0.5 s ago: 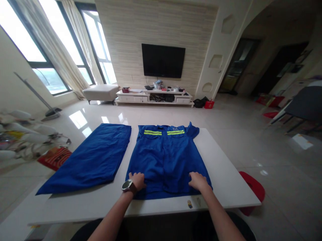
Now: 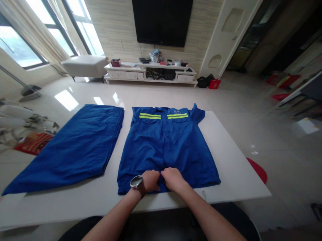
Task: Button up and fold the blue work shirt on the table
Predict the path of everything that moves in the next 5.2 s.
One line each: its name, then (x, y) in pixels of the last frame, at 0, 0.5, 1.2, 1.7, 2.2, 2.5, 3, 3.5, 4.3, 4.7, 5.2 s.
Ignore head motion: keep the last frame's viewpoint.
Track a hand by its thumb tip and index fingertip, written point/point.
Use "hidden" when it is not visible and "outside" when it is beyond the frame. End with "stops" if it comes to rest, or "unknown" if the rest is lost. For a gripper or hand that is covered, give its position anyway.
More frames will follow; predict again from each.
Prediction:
left hand: (159, 189)/(158, 183) (166, 159)/(167, 166) (162, 159)/(161, 163) (166, 162)/(163, 167) (165, 164)/(162, 167) (165, 165)/(161, 168) (165, 166)/(161, 169) (165, 166)/(161, 169) (164, 167)/(162, 169) (164, 167)/(162, 170) (158, 187)/(151, 194)
right hand: (167, 178)/(164, 178) (164, 162)/(163, 164) (163, 158)/(160, 153) (168, 162)/(165, 158) (167, 165)/(163, 162) (167, 165)/(163, 163) (168, 165)/(164, 164) (168, 165)/(164, 164) (168, 166)/(164, 165) (167, 167)/(164, 165) (183, 172)/(180, 166)

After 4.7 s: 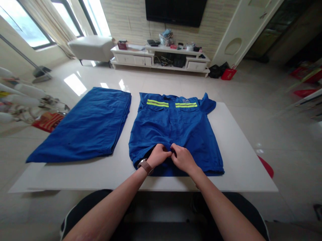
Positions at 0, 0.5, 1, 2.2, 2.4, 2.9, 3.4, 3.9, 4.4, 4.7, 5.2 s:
blue work shirt with reflective stripes: (173, 129) (173, 131) (173, 130) (173, 132) (173, 132) (172, 140) (173, 140) (171, 150) (171, 152) (171, 159) (171, 161)
left hand: (171, 153)/(169, 155) (163, 170)/(157, 176) (156, 166)/(163, 161) unknown
right hand: (174, 153)/(170, 152) (188, 160)/(186, 154) (184, 168)/(184, 163) (184, 169)/(181, 159) (182, 169)/(181, 160) (183, 171)/(181, 168) (186, 166)/(183, 160) (191, 175)/(188, 174) (189, 166)/(187, 157) (190, 165)/(189, 162) (188, 166)/(186, 159)

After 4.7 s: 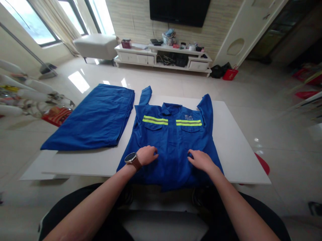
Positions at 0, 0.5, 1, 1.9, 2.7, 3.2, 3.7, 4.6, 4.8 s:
blue work shirt with reflective stripes: (172, 151) (171, 153) (170, 159) (171, 162) (171, 162) (170, 159) stops
left hand: (157, 155)/(156, 155) (158, 155)/(159, 153) (159, 156)/(162, 151) (161, 156)/(161, 154) (161, 158)/(162, 154) (166, 145)/(165, 144) (168, 135)/(166, 134) stops
right hand: (189, 157)/(188, 155) (187, 158)/(185, 153) (186, 157)/(184, 151) (186, 158)/(184, 152) (187, 158)/(185, 152) (174, 156)/(172, 145) (168, 154)/(168, 146) stops

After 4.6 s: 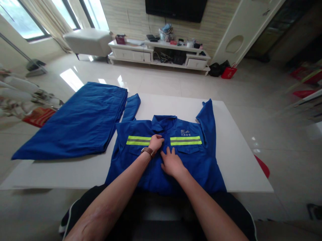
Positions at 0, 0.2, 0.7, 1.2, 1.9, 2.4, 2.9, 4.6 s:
blue work shirt with reflective stripes: (166, 166) (166, 166) (166, 166) (166, 166) (162, 165) (162, 165) (162, 165) (166, 156)
left hand: (164, 139)/(162, 137) (163, 139)/(162, 138) (164, 139)/(162, 141) (167, 142)/(165, 141) (161, 152)/(161, 149) (158, 152)/(159, 148) (154, 154)/(154, 151) (146, 183)/(156, 153)
right hand: (163, 164)/(162, 152) (163, 164)/(161, 152) (163, 164)/(161, 152) (162, 164)/(162, 153) (169, 135)/(165, 129) (179, 125)/(177, 124) (176, 125)/(181, 126) (176, 171)/(179, 148)

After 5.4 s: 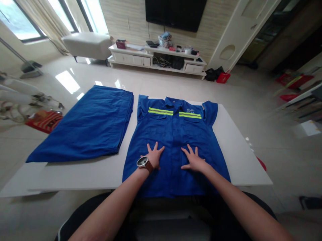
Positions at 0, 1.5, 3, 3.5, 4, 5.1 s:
blue work shirt with reflective stripes: (175, 142) (179, 126) stops
right hand: (182, 169)/(181, 149) (182, 147)/(180, 148) (183, 153)/(181, 152) stops

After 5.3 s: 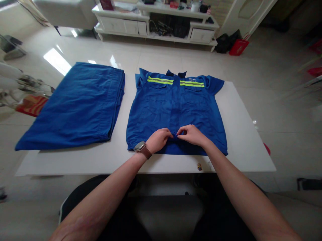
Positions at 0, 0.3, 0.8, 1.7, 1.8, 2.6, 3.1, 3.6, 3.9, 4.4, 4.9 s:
left hand: (168, 136)/(174, 139) (170, 138)/(173, 139) (173, 138)/(174, 136) (173, 137)/(173, 136) (173, 137)/(173, 136) (173, 138)/(173, 136) (173, 137)/(173, 137) (173, 139)/(173, 136) (172, 141)/(172, 138) (172, 143)/(174, 137) (172, 143)/(175, 137)

